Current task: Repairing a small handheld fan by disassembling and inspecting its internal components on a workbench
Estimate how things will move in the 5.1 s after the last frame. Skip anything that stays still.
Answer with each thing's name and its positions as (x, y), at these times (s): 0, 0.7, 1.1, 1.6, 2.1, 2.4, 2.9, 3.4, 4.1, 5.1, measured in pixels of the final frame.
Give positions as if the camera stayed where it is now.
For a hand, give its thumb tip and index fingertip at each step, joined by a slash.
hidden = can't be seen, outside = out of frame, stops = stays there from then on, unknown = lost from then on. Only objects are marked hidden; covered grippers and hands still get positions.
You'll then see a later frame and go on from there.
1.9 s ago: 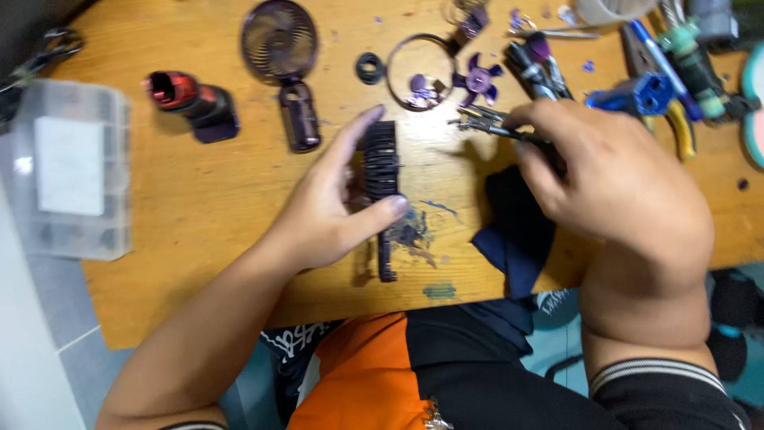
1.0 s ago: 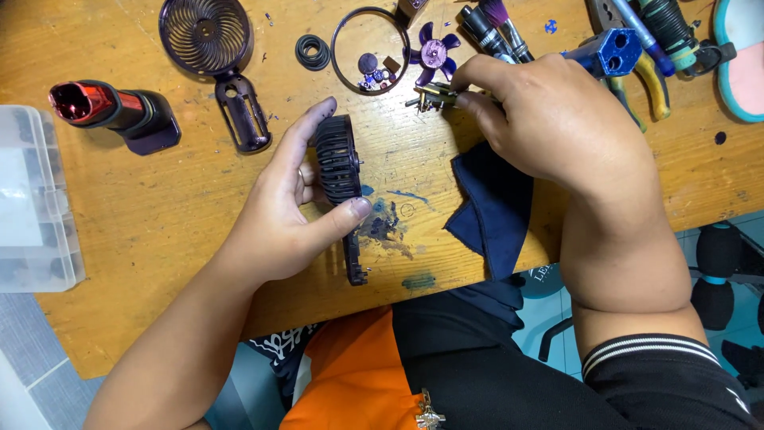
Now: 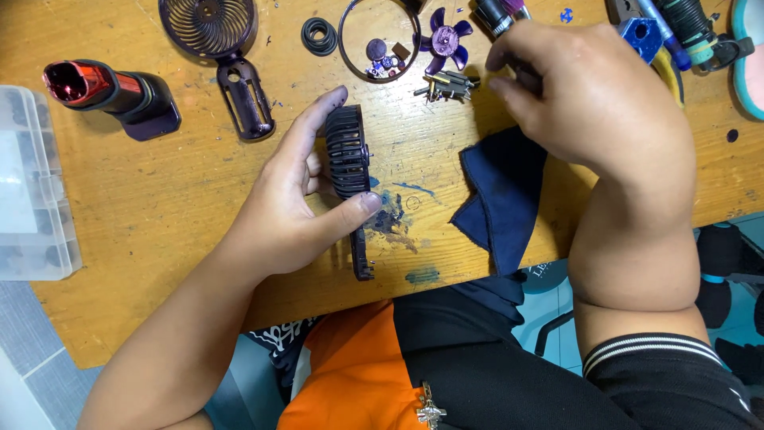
dark purple fan housing with grille and handle: (351, 178) (354, 185) (358, 194) (360, 194) (359, 192) (358, 184) (343, 171) (365, 170) (370, 190) (370, 190)
round black motor cover: hidden (369, 163) (369, 170) (372, 168) (377, 167) (373, 151) (389, 139) (407, 126) (374, 167) (390, 152)
blue motor casing: hidden hidden hidden hidden hidden hidden hidden hidden (352, 172) (362, 155)
left hand: (375, 198)/(344, 93) (360, 207)/(353, 95) (364, 213)/(359, 103) (374, 211)/(359, 100) (370, 203)/(357, 97) (366, 201)/(352, 93) (349, 199)/(339, 87) (363, 190)/(349, 108) (357, 181)/(359, 149) (351, 182)/(340, 142)
right hand: (501, 81)/(496, 62) (376, 191)/(379, 129) (373, 185)/(375, 151) (372, 182)/(370, 148) (373, 179)/(378, 148) (379, 172)/(377, 141) (405, 153)/(393, 112) (411, 140)/(409, 105) (387, 167)/(375, 139) (397, 166)/(391, 130)

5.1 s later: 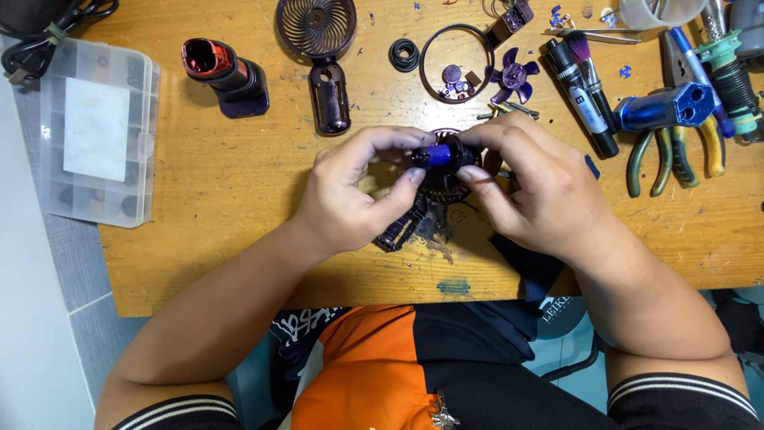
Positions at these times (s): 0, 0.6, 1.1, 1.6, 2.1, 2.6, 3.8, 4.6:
round black motor cover: (463, 155) (505, 169) (490, 170) hidden hidden hidden hidden hidden
blue motor casing: (434, 155) (397, 126) (403, 137) (439, 167) (440, 164) (437, 169) (433, 165) (431, 161)
left hand: (419, 178)/(417, 141) (380, 139)/(410, 95) (380, 135)/(418, 117) (423, 175)/(444, 145) (428, 175)/(446, 144) (439, 189)/(445, 150) (433, 185)/(440, 147) (422, 173)/(430, 139)
right hand: (465, 169)/(465, 137) (498, 181)/(507, 148) (509, 155)/(508, 123) (466, 169)/(456, 160) (465, 166)/(456, 160) (462, 170)/(459, 167) (466, 168)/(457, 162) (462, 177)/(454, 156)

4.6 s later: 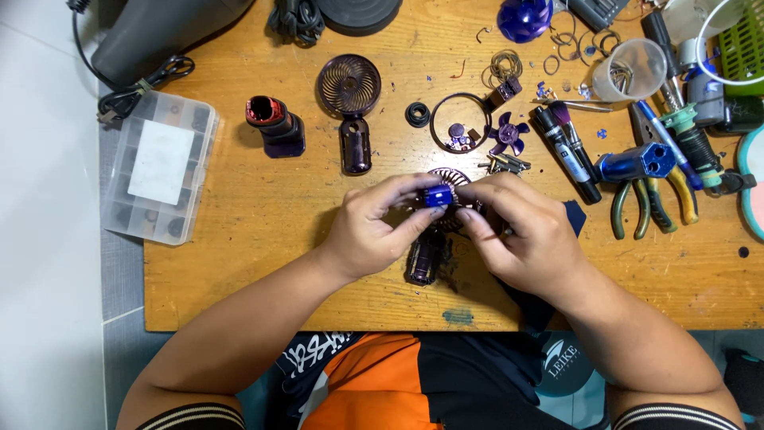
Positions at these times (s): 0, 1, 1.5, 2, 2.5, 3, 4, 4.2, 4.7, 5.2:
blue motor casing: (438, 196) (430, 188) (431, 197) (439, 204) (441, 206) stops
left hand: (431, 206)/(438, 178) (426, 201)/(428, 166) (420, 209)/(420, 174) (426, 211)/(435, 177) (435, 225)/(442, 180) (437, 225)/(442, 179) (437, 224)/(442, 180) (436, 224)/(442, 181) stops
right hand: (464, 210)/(457, 193) (453, 230)/(440, 197) (450, 220)/(448, 194) (444, 217)/(447, 189) (449, 217)/(451, 192) (451, 217)/(453, 196) stops

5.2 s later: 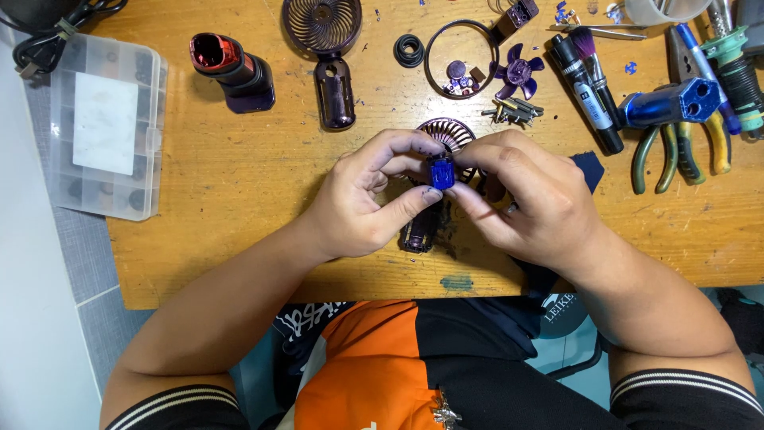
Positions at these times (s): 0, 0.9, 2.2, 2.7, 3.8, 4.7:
blue motor casing: (442, 172) (411, 129) (440, 175) (432, 160) (437, 166) (431, 155)
small motor end cap: hidden hidden (459, 172) (476, 154) (497, 139) (466, 129)
left hand: (433, 189)/(439, 143) (411, 156)/(403, 115) (435, 192)/(444, 153) (421, 168)/(435, 145) (425, 177)/(435, 147) (430, 174)/(435, 144)
right hand: (449, 182)/(452, 158) (515, 143)/(505, 120) (450, 186)/(450, 157) (475, 167)/(475, 139) (508, 147)/(488, 125) (464, 148)/(462, 112)

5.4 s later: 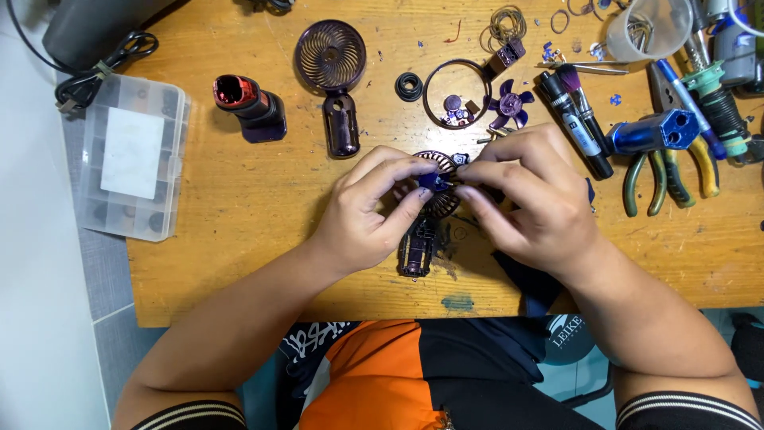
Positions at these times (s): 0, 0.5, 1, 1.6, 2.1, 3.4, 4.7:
blue motor casing: (431, 182) (436, 190) (438, 193) (427, 187) (426, 174) (428, 177) (416, 167)
small motor rotor with metal shaft: (448, 183) (450, 189) (452, 195) (455, 185) (485, 150) (457, 143) (457, 143)
left hand: (425, 189)/(432, 168) (427, 196)/(438, 176) (426, 199)/(438, 181) (416, 196)/(427, 176) (413, 183)/(419, 159) (421, 190)/(428, 162) (402, 176)/(420, 147)
right hand: (461, 188)/(464, 169) (452, 197)/(460, 188) (455, 197)/(462, 190) (475, 190)/(476, 186) (508, 145)/(510, 146) (451, 201)/(450, 184) (471, 159)/(479, 147)

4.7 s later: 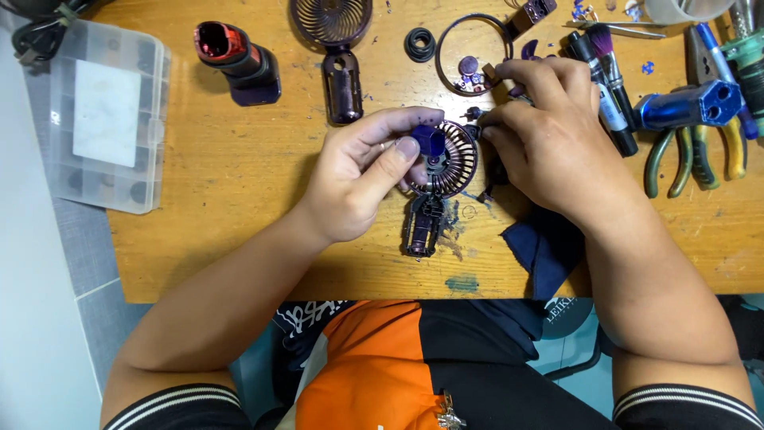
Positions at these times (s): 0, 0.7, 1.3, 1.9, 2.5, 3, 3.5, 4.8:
blue motor casing: (429, 140) (438, 155) (440, 167) (441, 168) (441, 175) (433, 144) (446, 159) (448, 168)
left hand: (414, 149)/(434, 117) (429, 169)/(446, 134) (424, 157)/(448, 154) (430, 159)/(449, 157) (433, 156)/(452, 172) (414, 144)/(437, 125) (430, 161)/(446, 139) (438, 166)/(449, 147)
right hand: (487, 132)/(496, 118) (522, 134)/(523, 114) (459, 202)/(458, 175) (466, 183)/(451, 165) (465, 181)/(453, 175) (489, 163)/(500, 138) (457, 184)/(514, 144) (454, 178)/(462, 163)

